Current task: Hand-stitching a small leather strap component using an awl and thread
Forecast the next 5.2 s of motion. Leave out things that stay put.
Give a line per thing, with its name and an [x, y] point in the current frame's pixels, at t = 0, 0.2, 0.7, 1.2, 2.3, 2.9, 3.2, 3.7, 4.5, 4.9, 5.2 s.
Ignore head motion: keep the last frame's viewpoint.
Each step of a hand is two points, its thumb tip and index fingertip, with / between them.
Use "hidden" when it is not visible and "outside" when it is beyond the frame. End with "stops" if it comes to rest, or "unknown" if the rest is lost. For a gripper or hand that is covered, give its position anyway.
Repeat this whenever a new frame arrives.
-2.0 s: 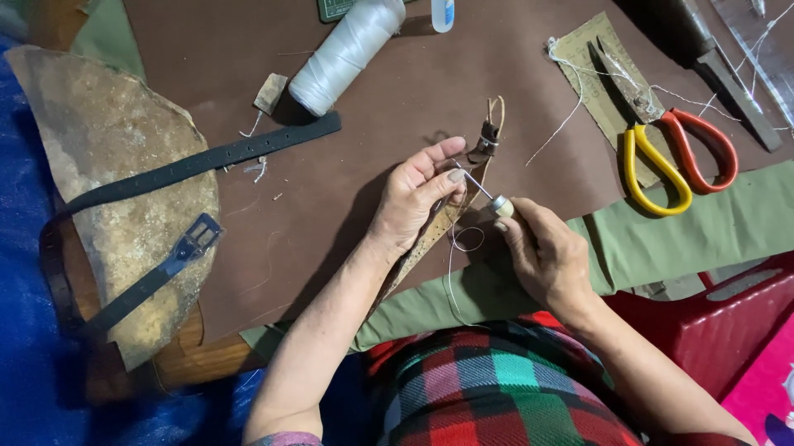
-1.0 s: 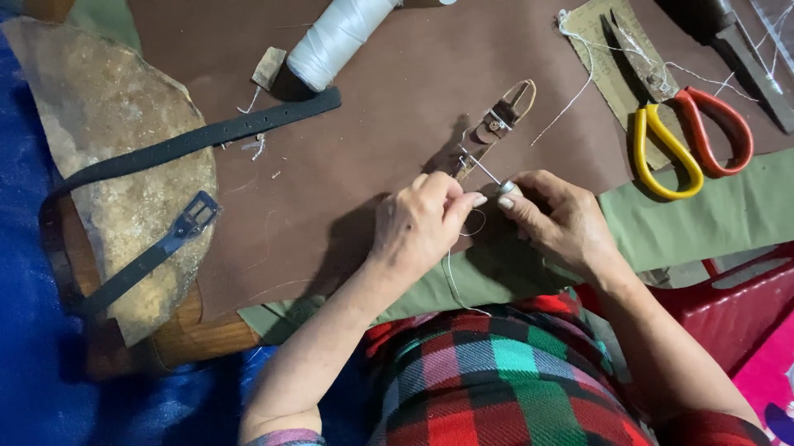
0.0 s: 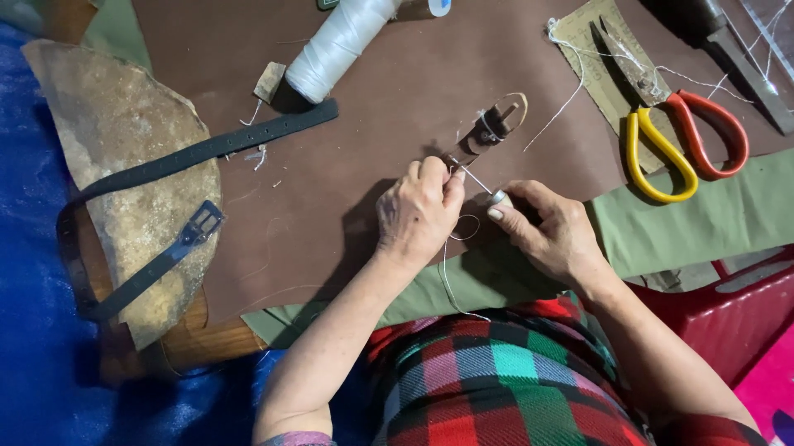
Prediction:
brown leather strap: [459, 164] [454, 170] [425, 200] [425, 201] [424, 203] [455, 180] [455, 180] [457, 166] [448, 175] [444, 179] [442, 184]
white stitching thread: [445, 250] [445, 247] [445, 234] [445, 233] [444, 235] [477, 222] [469, 209] [451, 227] stops
left hand: [460, 178]/[441, 186] [450, 187]/[438, 189] [440, 151]/[448, 147] [445, 148]/[450, 143] [448, 146]/[454, 143] [480, 239]/[474, 239] [462, 220]/[466, 227] [447, 161]/[458, 152] [438, 157]/[445, 159] [433, 158]/[437, 163] [440, 149]/[445, 166]

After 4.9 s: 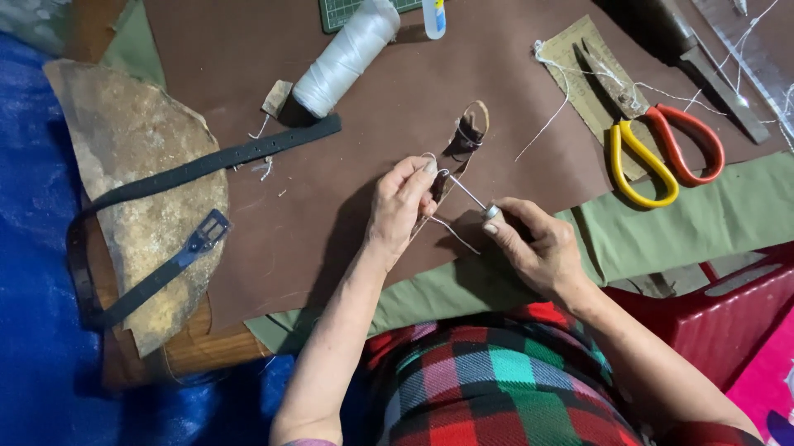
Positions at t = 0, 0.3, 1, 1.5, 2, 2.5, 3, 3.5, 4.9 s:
wooden-handled awl: [493, 213] [496, 215] [491, 221] [495, 221] [490, 226] [480, 230] [477, 250] [520, 220] [484, 161]
brown leather strap: [442, 186] [440, 190] [438, 194] [441, 188] [451, 177] [442, 177] [428, 197] [437, 190] [447, 183]
white stitching thread: [447, 228] [446, 230] [449, 235] [457, 242] [455, 240] [445, 240] [438, 236] [442, 246] [441, 250]
left hand: [431, 166]/[435, 172] [438, 157]/[442, 174] [446, 170]/[440, 183] [465, 197]/[447, 176] [442, 182]/[440, 183] [424, 177]/[422, 183] [398, 159]/[398, 166] [419, 166]/[425, 174] [429, 179]/[435, 169]
right hand: [488, 222]/[493, 201] [489, 222]/[492, 204] [484, 234]/[490, 210] [498, 224]/[492, 234] [480, 239]/[490, 220] [487, 221]/[487, 243] [473, 267]/[479, 248] [489, 234]/[493, 209] [449, 178]/[459, 182]

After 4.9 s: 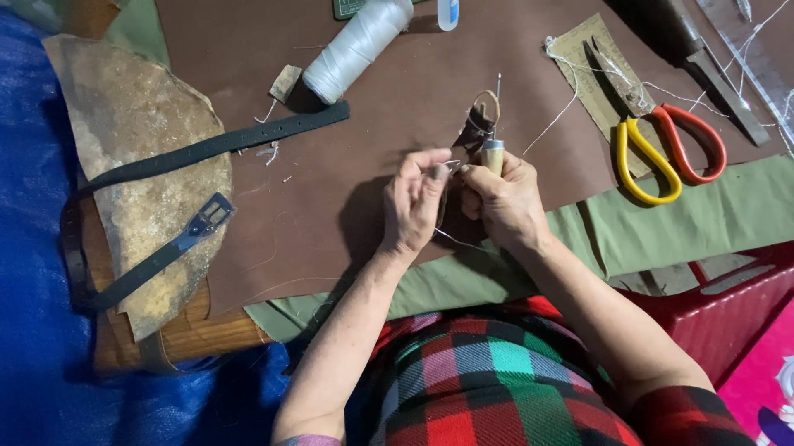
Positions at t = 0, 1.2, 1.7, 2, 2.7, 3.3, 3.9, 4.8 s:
wooden-handled awl: [494, 150] [495, 154] [490, 155] [499, 158] [486, 157] [491, 155] [495, 156] [490, 166]
brown leather strap: [457, 171] [432, 196] [438, 197] [427, 191] [430, 198] stops
white stitching thread: [449, 237] [443, 234] [447, 234] [435, 234] [429, 246] stops
left hand: [441, 165]/[446, 156] [449, 157]/[450, 156] [460, 160]/[457, 166] [427, 145]/[428, 174] [447, 152]/[446, 170] [441, 150]/[443, 156] stops
right hand: [458, 166]/[468, 171] [459, 177]/[460, 168] [459, 177]/[462, 173] [465, 180]/[468, 180] [457, 180]/[457, 176] [455, 174]/[457, 163] [459, 173]/[462, 172] [455, 176]/[458, 156]

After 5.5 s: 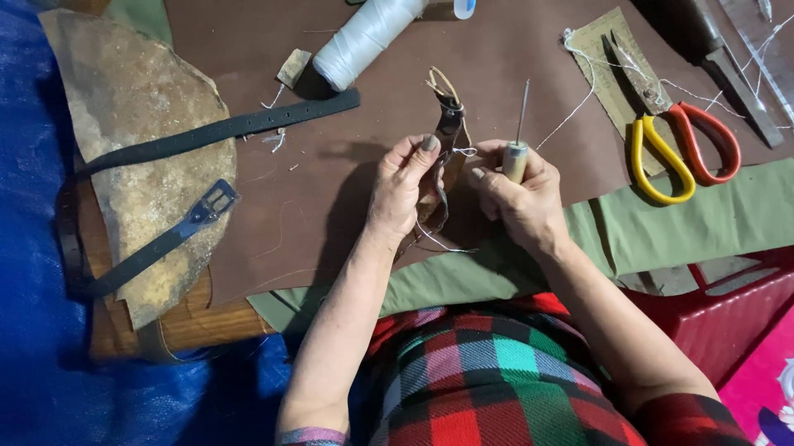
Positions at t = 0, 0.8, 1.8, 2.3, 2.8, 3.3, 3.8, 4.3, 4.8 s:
wooden-handled awl: [515, 154] [516, 152] [631, 218] [745, 153] [481, 171] [513, 195] [536, 172] [545, 172] [542, 193]
brown leather strap: [438, 188] [441, 192] [440, 182] [443, 180] [448, 184] [449, 188] [457, 187] [465, 174] [468, 169]
white stitching thread: [434, 240] [437, 243] [517, 195] [594, 152] stops
left hand: [435, 137]/[440, 144] [451, 145]/[452, 146] [436, 139]/[438, 145] [437, 141]/[439, 148] [458, 146]/[455, 151] [461, 148]/[456, 157] [462, 152]/[461, 153] [482, 139]/[486, 140] [473, 141]/[477, 134]
right hand: [471, 171]/[477, 150] [472, 166]/[476, 164] [591, 255]/[580, 246] [698, 154]/[715, 135] [446, 188]/[452, 180] [497, 206]/[493, 181] [528, 182]/[530, 153] [536, 180]/[542, 153] [541, 204]/[544, 178]

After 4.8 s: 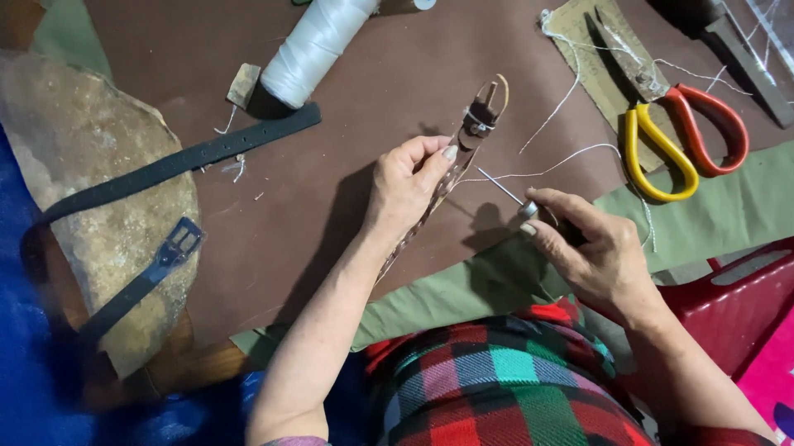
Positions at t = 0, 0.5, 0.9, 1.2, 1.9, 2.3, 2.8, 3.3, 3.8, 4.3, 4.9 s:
wooden-handled awl: [528, 209] [518, 205] [525, 190] [563, 165] [544, 158] [512, 137] [497, 137] [500, 128] [496, 138] [480, 140] [476, 136]
brown leather strap: [447, 183] [454, 175] [460, 167] [463, 162] [461, 161] [459, 160] [457, 163] [455, 164] [449, 176] [502, 121] [502, 121]
dark metal hammer tool: [718, 32] [718, 32] [718, 32] [718, 32] [718, 32] [718, 32] [718, 32] [718, 32] [718, 32] outside outside
left hand: [449, 153]/[453, 143] [454, 155]/[459, 146] [451, 156]/[451, 145] [453, 160]/[450, 148] [450, 154]/[450, 151] [447, 153]/[449, 151] [445, 154]/[449, 151] [446, 154]/[446, 151] [483, 161]/[472, 108] [479, 156]/[486, 138] [473, 156]/[478, 137]
right hand: [528, 222]/[529, 192] [518, 219]/[519, 189] [542, 225]/[546, 189] [607, 211]/[622, 171] [584, 146]/[614, 119] [532, 124]/[560, 94] [497, 125]/[523, 102] [482, 132]/[503, 108] [468, 152]/[483, 124] outside [653, 29]/outside

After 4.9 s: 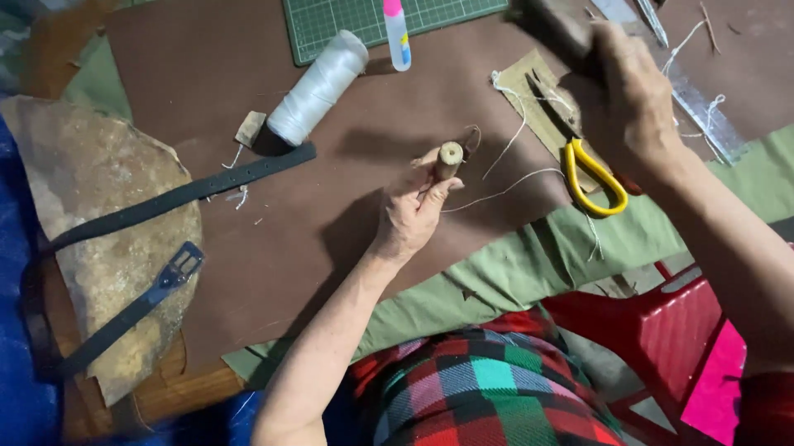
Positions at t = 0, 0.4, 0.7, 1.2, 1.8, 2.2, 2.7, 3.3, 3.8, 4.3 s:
brown leather strap: [466, 144] [466, 144] [466, 144] [466, 144] [466, 144] [418, 194] [419, 207] stops
dark metal hammer tool: [573, 43] [472, 156] [740, 77] [455, 163] [604, 33] [608, 76] stops
left hand: [446, 178]/[448, 163] [444, 188]/[456, 182] [460, 179]/[450, 158] [447, 179]/[450, 163] [449, 182]/[436, 163] [446, 188]/[438, 170] [426, 188]/[431, 172] stops
right hand: [570, 82]/[589, 47] [492, 185]/[467, 136] [580, 170]/[562, 157] [484, 184]/[462, 139] [585, 54]/[610, 40] [453, 178]/[397, 164] [442, 144]/[418, 130] [447, 128]/[468, 127] [449, 163]/[425, 151] [443, 128]/[453, 126]

